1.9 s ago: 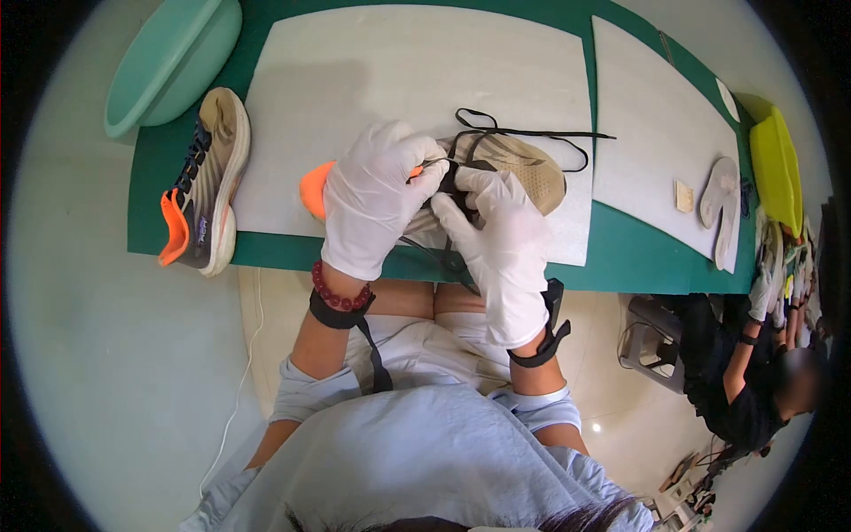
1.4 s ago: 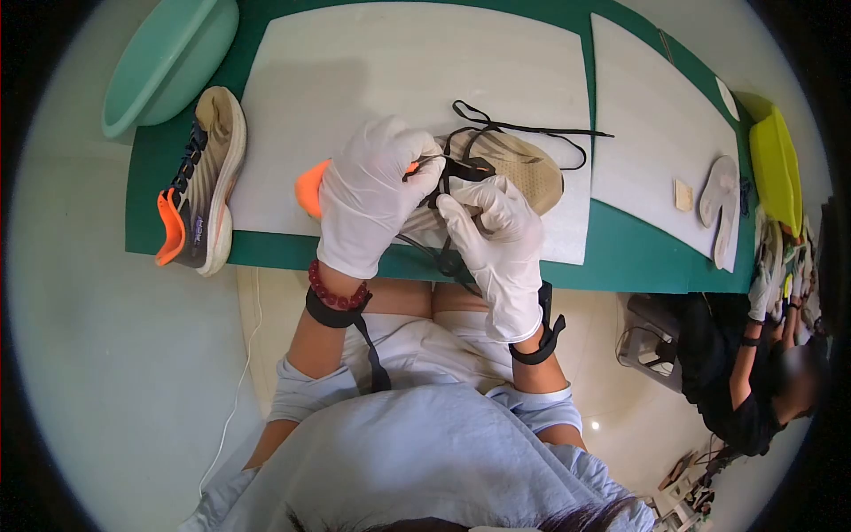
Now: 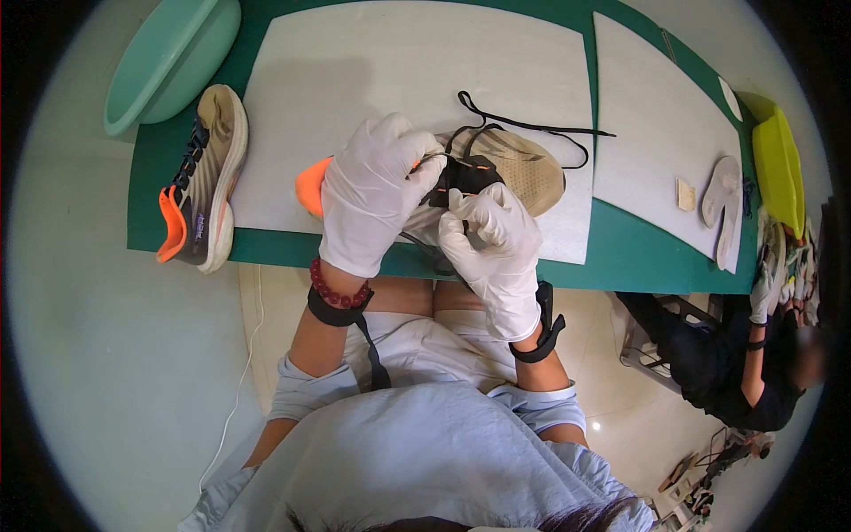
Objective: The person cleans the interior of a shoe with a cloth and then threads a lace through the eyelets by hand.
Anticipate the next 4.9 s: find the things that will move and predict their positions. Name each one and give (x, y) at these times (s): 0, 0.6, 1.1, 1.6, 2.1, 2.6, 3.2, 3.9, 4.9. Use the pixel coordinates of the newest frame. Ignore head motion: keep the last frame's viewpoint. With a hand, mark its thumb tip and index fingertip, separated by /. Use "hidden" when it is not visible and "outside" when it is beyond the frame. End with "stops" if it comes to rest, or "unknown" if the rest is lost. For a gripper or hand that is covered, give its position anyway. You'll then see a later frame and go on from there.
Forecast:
black shoelace: (451, 184) (449, 187) (449, 189) (447, 193) (446, 196) (446, 196) (441, 197) (442, 199) (444, 179)
right hand: (449, 215)/(465, 223) (441, 227)/(458, 229) (439, 233)/(461, 235) (444, 242)/(461, 242) (446, 259)/(459, 254) (444, 271)/(463, 266) (442, 279)/(451, 268) (439, 304)/(444, 287) (440, 186)/(450, 194)

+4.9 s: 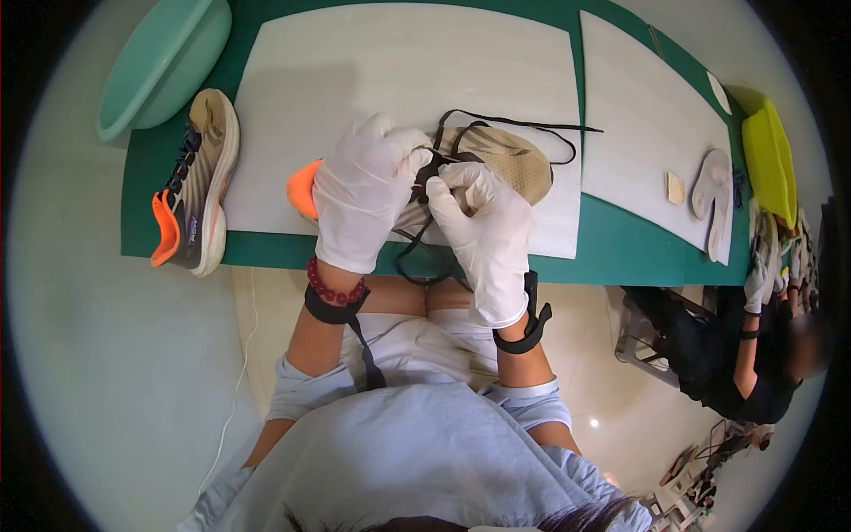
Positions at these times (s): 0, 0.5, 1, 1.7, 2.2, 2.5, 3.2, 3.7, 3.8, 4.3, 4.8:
black shoelace: (435, 177) (439, 183) (437, 187) (435, 192) (438, 193) (437, 194) (435, 194) (433, 192) (428, 171) (432, 181) (435, 186)
left hand: (421, 155)/(420, 144) (418, 149)/(416, 137) (421, 150)/(408, 142) stops
right hand: (431, 183)/(441, 191) (442, 193)/(448, 202) (440, 200)/(447, 204) (436, 216)/(451, 221) (439, 220)/(455, 229) (439, 224)/(456, 234) (436, 238)/(454, 243) (443, 183)/(456, 178) (421, 179)/(440, 174) (429, 188)/(441, 197) (432, 201)/(443, 204)

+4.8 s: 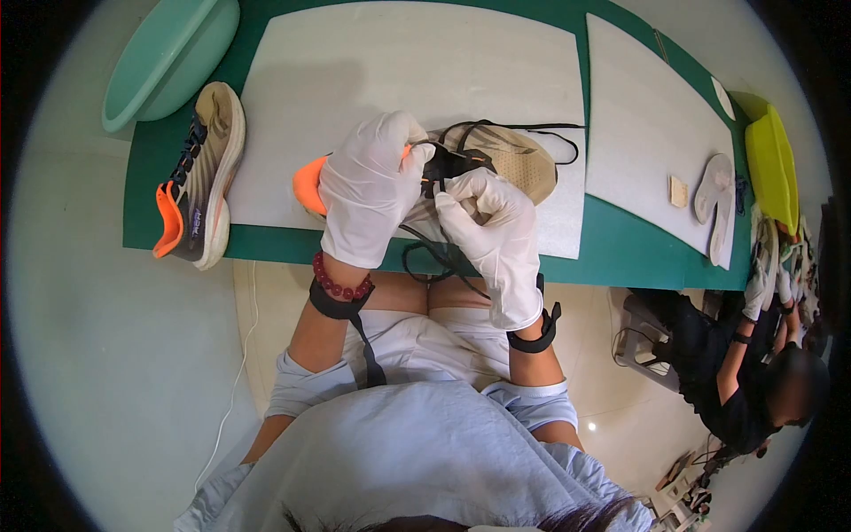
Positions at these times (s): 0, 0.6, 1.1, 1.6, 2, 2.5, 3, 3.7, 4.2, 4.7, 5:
black shoelace: (441, 184) (437, 166) (436, 178) (456, 184) (456, 184) (474, 166) (468, 174) (438, 162) (441, 171) stops
left hand: (428, 147)/(414, 142) (428, 147)/(414, 142) (428, 148)/(413, 140) (421, 147)/(409, 141) (427, 162)/(421, 152) (416, 169)/(418, 156) (419, 160)/(418, 147) (422, 148)/(428, 135) stops
right hand: (438, 198)/(449, 201) (434, 174)/(445, 171) (436, 184)/(443, 190) (541, 158)/(531, 144) (535, 143)/(537, 95) (577, 149)/(573, 122) (560, 174)/(565, 157) (435, 177)/(449, 184) (440, 186)/(452, 194) (430, 193)/(444, 203) (430, 196)/(445, 207)

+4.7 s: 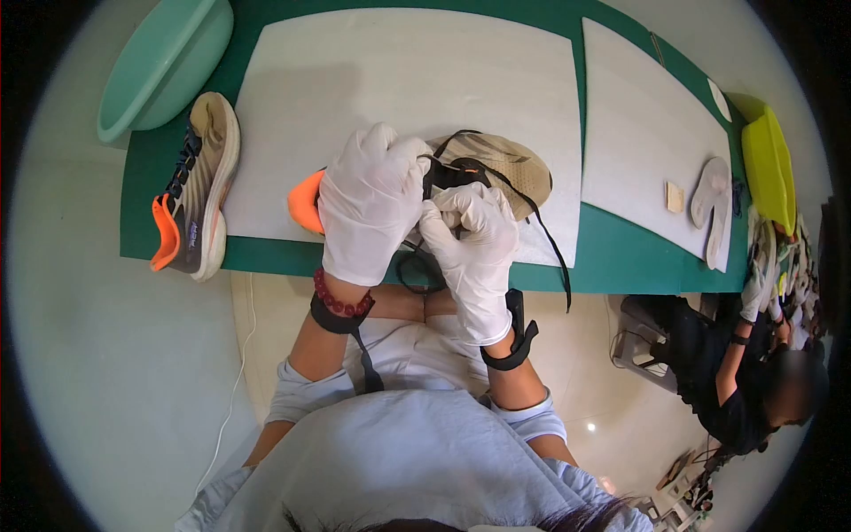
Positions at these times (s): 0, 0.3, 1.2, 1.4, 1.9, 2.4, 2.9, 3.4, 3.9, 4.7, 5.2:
left hand: (418, 162)/(418, 153) (418, 161)/(417, 153) (419, 162)/(419, 153) (420, 162)/(419, 153) (422, 164)/(418, 157) (418, 161)/(417, 152) (415, 161)/(417, 152) (417, 165)/(421, 153) (417, 162)/(417, 153) (369, 190)/(377, 167) (367, 195)/(377, 173)
right hand: (426, 207)/(439, 216) (426, 209)/(441, 220) (422, 193)/(430, 196) (423, 196)/(430, 200) (422, 205)/(432, 214) (421, 212)/(431, 219) (427, 203)/(432, 206) (430, 182)/(435, 188) (428, 188)/(434, 195) (429, 204)/(443, 203) (437, 224)/(455, 228)

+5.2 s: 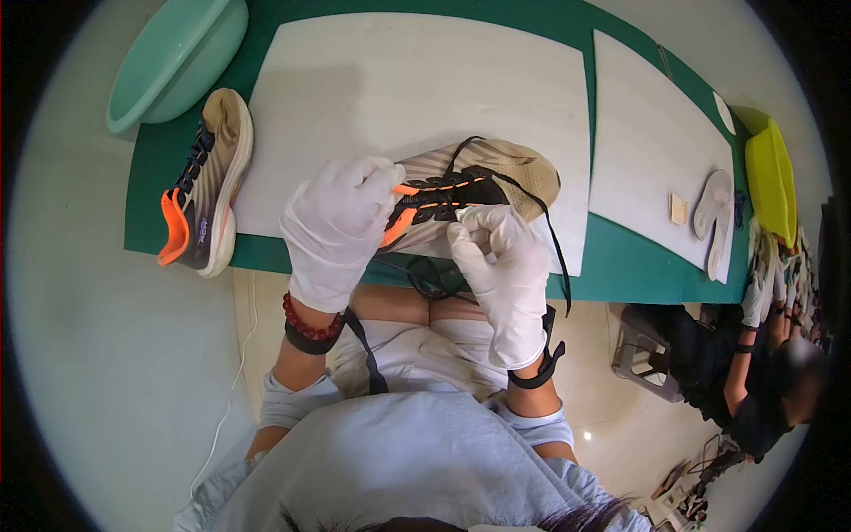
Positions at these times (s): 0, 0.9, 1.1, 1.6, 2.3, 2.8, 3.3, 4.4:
black shoelace: (455, 202) (459, 215) stops
right hand: (451, 228)/(469, 233) (465, 243)/(478, 247) (467, 246)/(484, 252) (470, 252)/(486, 260) (538, 199)/(539, 182) (486, 160)/(479, 143) (548, 125)/(555, 81) (461, 236)/(476, 240)

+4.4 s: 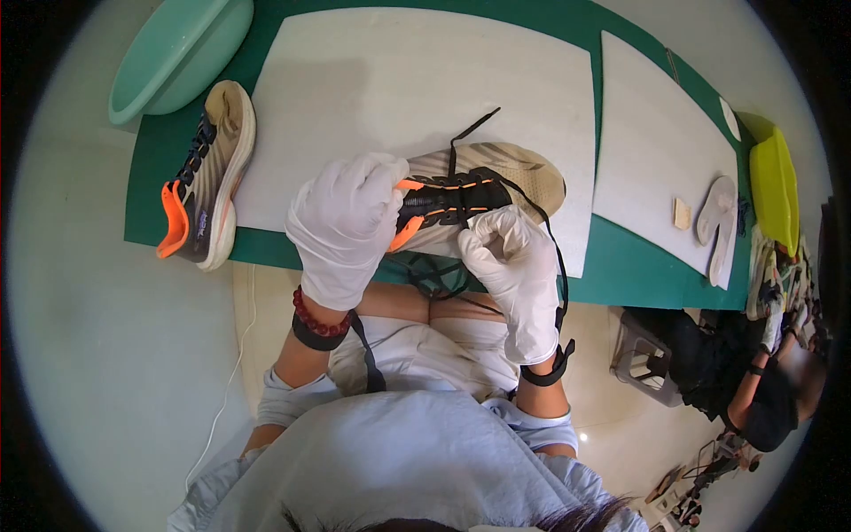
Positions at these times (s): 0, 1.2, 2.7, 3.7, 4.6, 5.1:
right hand: (462, 236)/(476, 240) (463, 262)/(479, 259) (461, 232)/(480, 229) (471, 260)/(479, 270) (472, 280)/(484, 288) (472, 284)/(486, 294)

